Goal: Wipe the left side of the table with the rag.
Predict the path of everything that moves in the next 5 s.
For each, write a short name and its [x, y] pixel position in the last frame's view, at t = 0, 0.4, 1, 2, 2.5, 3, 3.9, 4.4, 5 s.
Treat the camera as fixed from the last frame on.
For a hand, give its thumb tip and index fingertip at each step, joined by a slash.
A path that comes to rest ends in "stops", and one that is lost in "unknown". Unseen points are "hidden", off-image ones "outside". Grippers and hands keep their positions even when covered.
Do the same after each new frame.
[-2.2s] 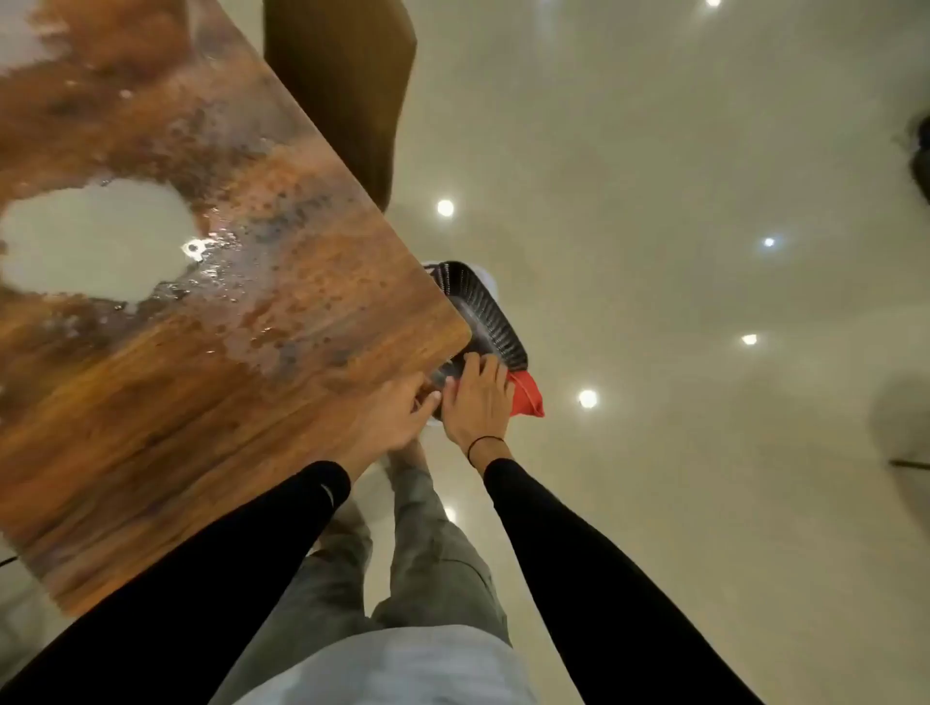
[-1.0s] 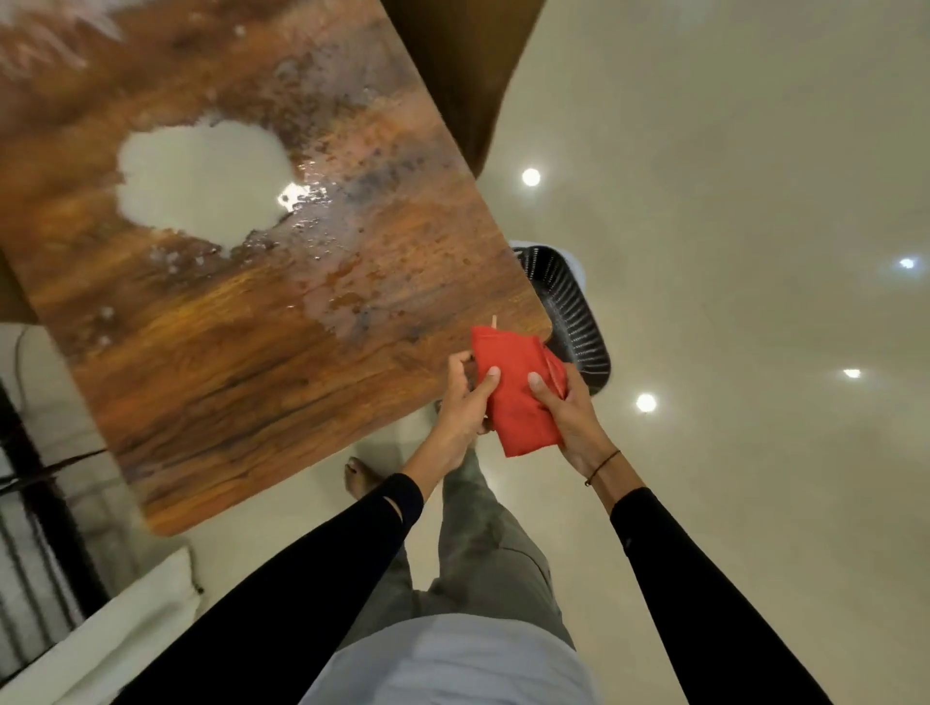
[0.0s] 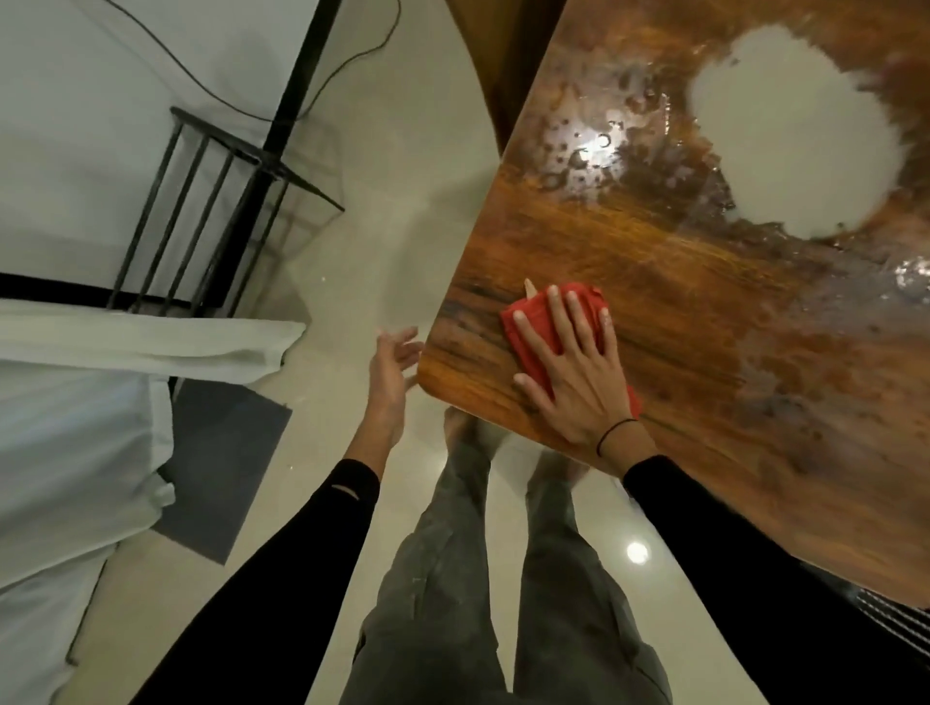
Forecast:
red rag: [567, 346] [473, 341] [508, 272] [618, 411] [669, 405] [825, 343] [857, 463] [839, 490] [922, 458]
left hand: [385, 331]/[418, 335] [337, 335]/[411, 336] [357, 304]/[426, 307] [536, 287]/[530, 265] [621, 302]/[614, 280] [625, 330]/[615, 285] [712, 361]/[710, 320] [764, 381]/[767, 341] [769, 388]/[767, 343]
right hand: [512, 371]/[524, 307] [435, 385]/[404, 340] [465, 303]/[447, 249] [592, 445]/[558, 403] [623, 433]/[614, 378] [780, 336]/[797, 280] [813, 457]/[837, 404] [794, 502]/[804, 445] [870, 465]/[902, 410]

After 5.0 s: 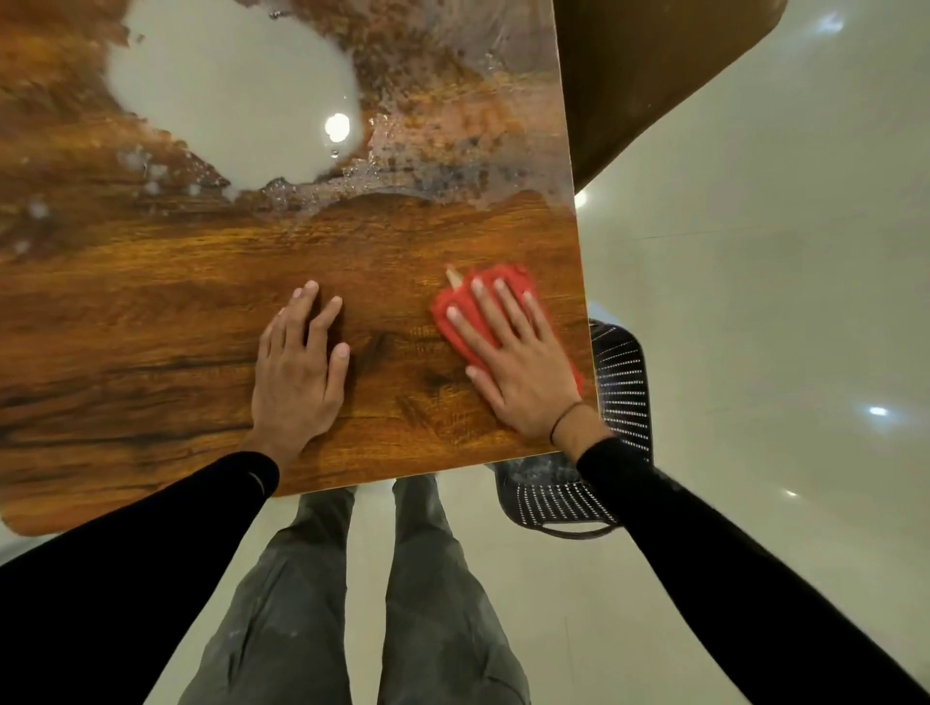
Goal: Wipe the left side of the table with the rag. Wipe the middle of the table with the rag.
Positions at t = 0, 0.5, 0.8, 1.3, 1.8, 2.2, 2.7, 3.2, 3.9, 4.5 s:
red rag: [497, 327] [553, 300] [559, 386] [551, 232] [593, 293] [603, 420] [678, 332] [753, 236] [613, 64] [494, 211]
left hand: [341, 339]/[328, 296] [339, 340]/[325, 295] [344, 341]/[328, 295] [348, 344]/[331, 300] [272, 416]/[286, 411] [385, 518]/[395, 517] [516, 444]/[520, 442] [635, 357]/[636, 353] [558, 234]/[558, 232] [455, 293]/[436, 303]
right hand: [466, 356]/[460, 294] [517, 293]/[541, 237] [524, 401]/[535, 342] [535, 236]/[536, 180] [597, 256]/[567, 243] [605, 381]/[578, 368] [676, 308]/[648, 284] [738, 211]/[705, 202] [587, 45]/[551, 96] [534, 253]/[473, 261]

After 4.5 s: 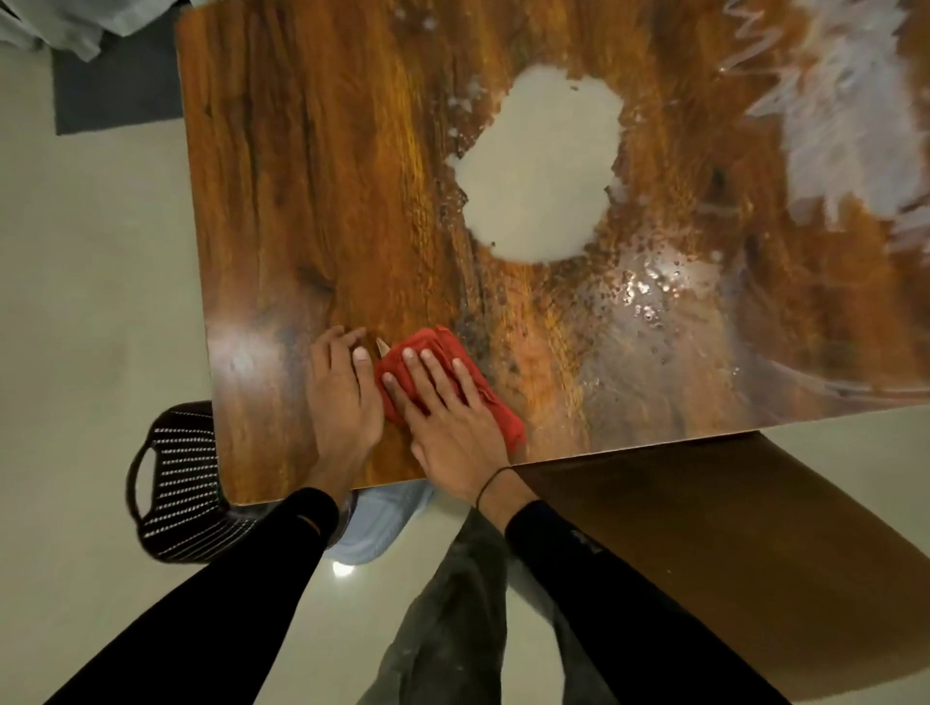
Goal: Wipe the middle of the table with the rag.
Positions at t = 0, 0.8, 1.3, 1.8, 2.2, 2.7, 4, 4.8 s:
red rag: [446, 390] [530, 380] [663, 327] [513, 377] [437, 238] [569, 246] [504, 201] [700, 210]
left hand: [353, 348]/[358, 336] [407, 333]/[396, 310] [421, 333]/[395, 309] [424, 331]/[388, 304] [433, 335]/[378, 303] [407, 289]/[390, 266] [408, 214]/[376, 194] [407, 216]/[376, 195]
right hand: [407, 430]/[392, 368] [488, 402]/[501, 338] [626, 344]/[634, 288] [472, 396]/[472, 337] [404, 260]/[391, 205] [528, 254]/[544, 196] [461, 222]/[458, 163] [662, 221]/[667, 168]

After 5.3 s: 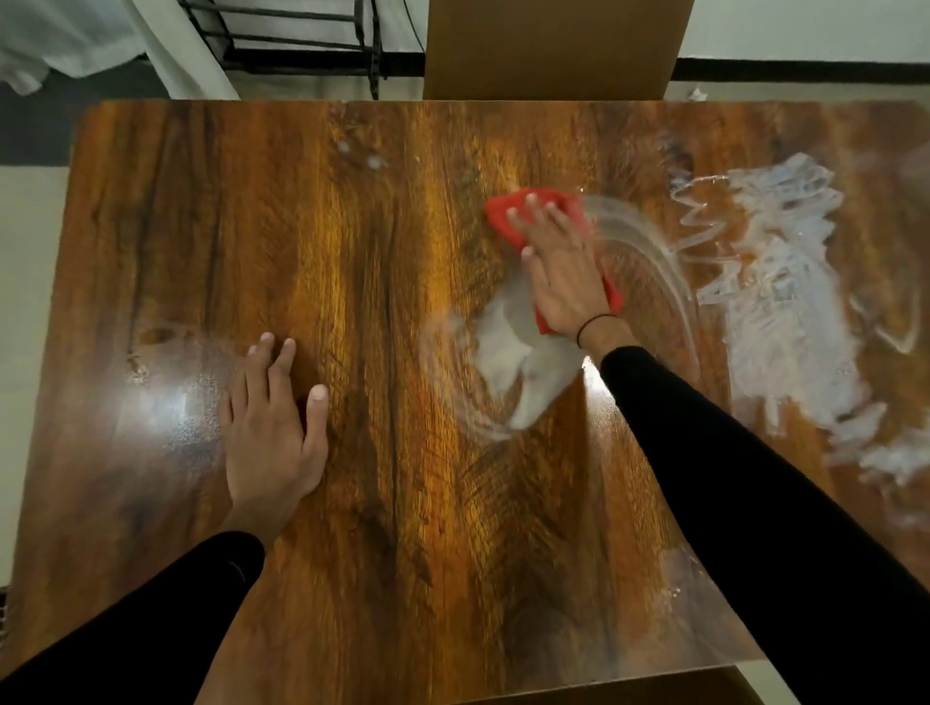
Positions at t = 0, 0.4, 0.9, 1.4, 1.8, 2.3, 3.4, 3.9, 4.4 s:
red rag: [549, 250] [555, 387] [516, 274] [554, 375] [455, 384] [584, 462] [555, 320] [550, 423] [532, 313]
left hand: [313, 382]/[283, 345] [314, 381]/[283, 345] [313, 380]/[283, 346] [313, 380]/[283, 344] [314, 380]/[283, 345] [314, 382]/[281, 344] [326, 387]/[282, 342] [369, 367]/[337, 321] [422, 365]/[394, 309]
right hand: [525, 245]/[511, 209] [531, 412]/[510, 356] [479, 282]/[472, 230] [527, 397]/[505, 344] [424, 420]/[397, 370] [549, 475]/[543, 414] [509, 318]/[522, 265] [512, 441]/[515, 377] [489, 329]/[492, 271]

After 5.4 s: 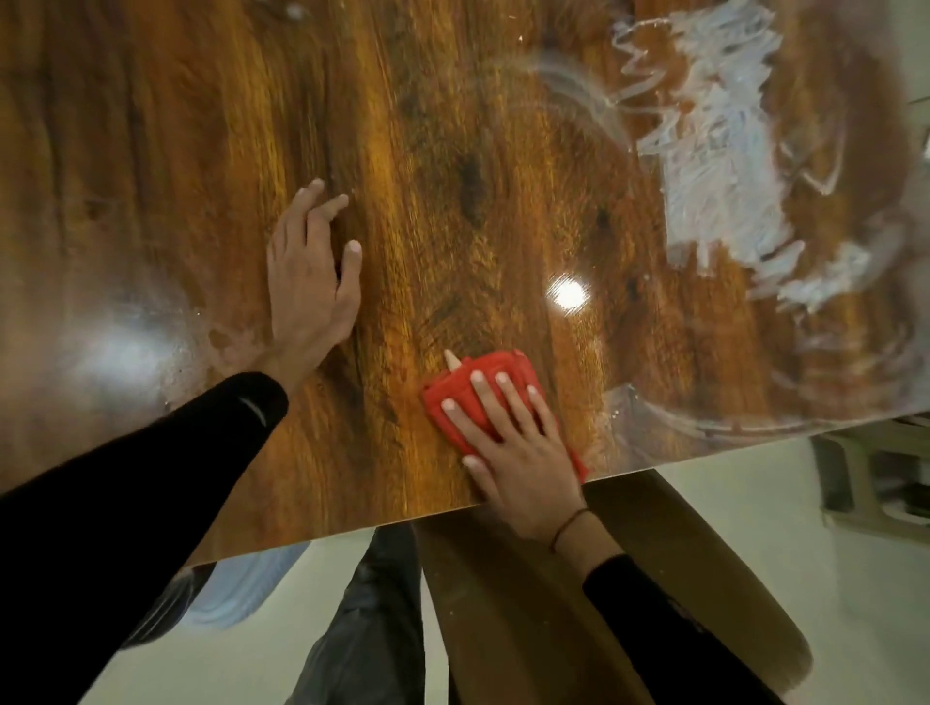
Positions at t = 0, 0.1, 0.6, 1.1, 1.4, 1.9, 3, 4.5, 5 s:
red rag: [496, 416] [549, 412] [536, 362] [786, 371] [794, 371] [724, 384] [902, 354] [806, 186] [819, 230]
left hand: [349, 236]/[338, 199] [324, 275]/[320, 244] [403, 354]/[408, 342] [570, 371]/[563, 351] [584, 374]/[565, 342] [588, 374]/[566, 339] [796, 339]/[777, 297] [751, 318]/[677, 286] [736, 308]/[656, 300]
right hand: [463, 449]/[456, 391] [514, 435]/[511, 378] [493, 380]/[501, 318] [748, 374]/[758, 321] [750, 354]/[796, 323] [694, 411]/[689, 357] [853, 351]/[898, 308] [783, 210]/[758, 166] [819, 268]/[774, 246]

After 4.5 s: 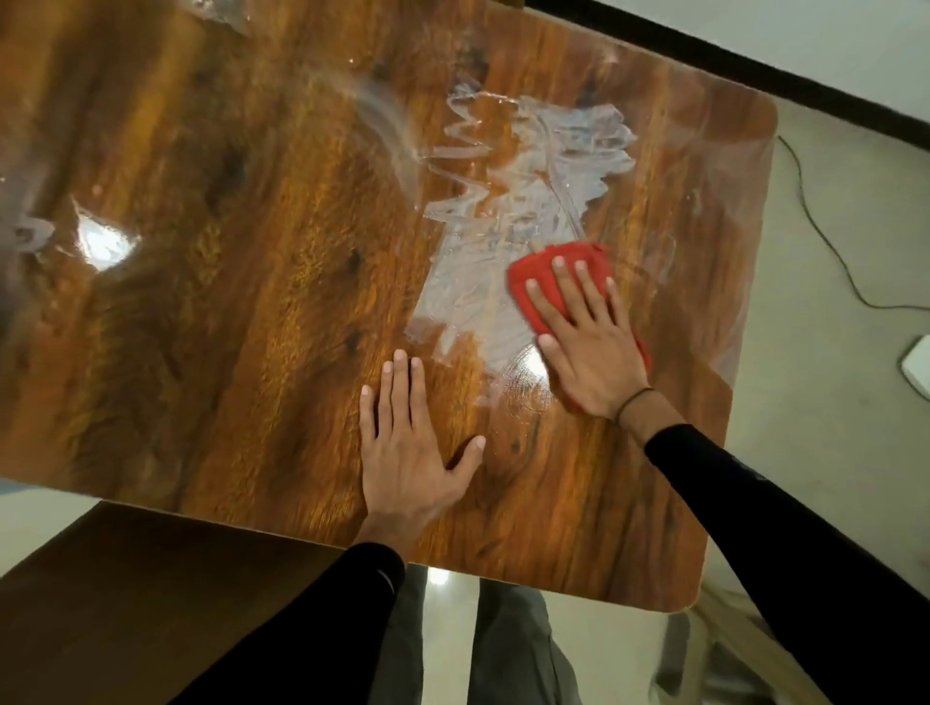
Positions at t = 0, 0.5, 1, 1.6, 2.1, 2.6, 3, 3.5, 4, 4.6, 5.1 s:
red rag: [573, 313] [580, 364] [439, 341] [384, 291] [428, 270] [414, 338] [598, 391] [675, 374] [537, 498] [659, 306] [687, 415]
left hand: [474, 426]/[405, 359] [449, 407]/[370, 363] [448, 407]/[349, 372] [451, 413]/[352, 373] [452, 413]/[354, 371] [454, 411]/[363, 366] [458, 415]/[384, 365] [441, 407]/[382, 365] [445, 412]/[388, 367] [586, 427]/[537, 398] [589, 425]/[539, 395]
right hand: [540, 326]/[537, 273] [567, 405]/[533, 362] [434, 390]/[386, 354] [382, 337]/[333, 300] [418, 317]/[376, 273] [414, 389]/[360, 364] [592, 433]/[553, 395] [634, 369]/[667, 327] [535, 545]/[496, 508] [632, 327]/[616, 274] [684, 454]/[648, 416]

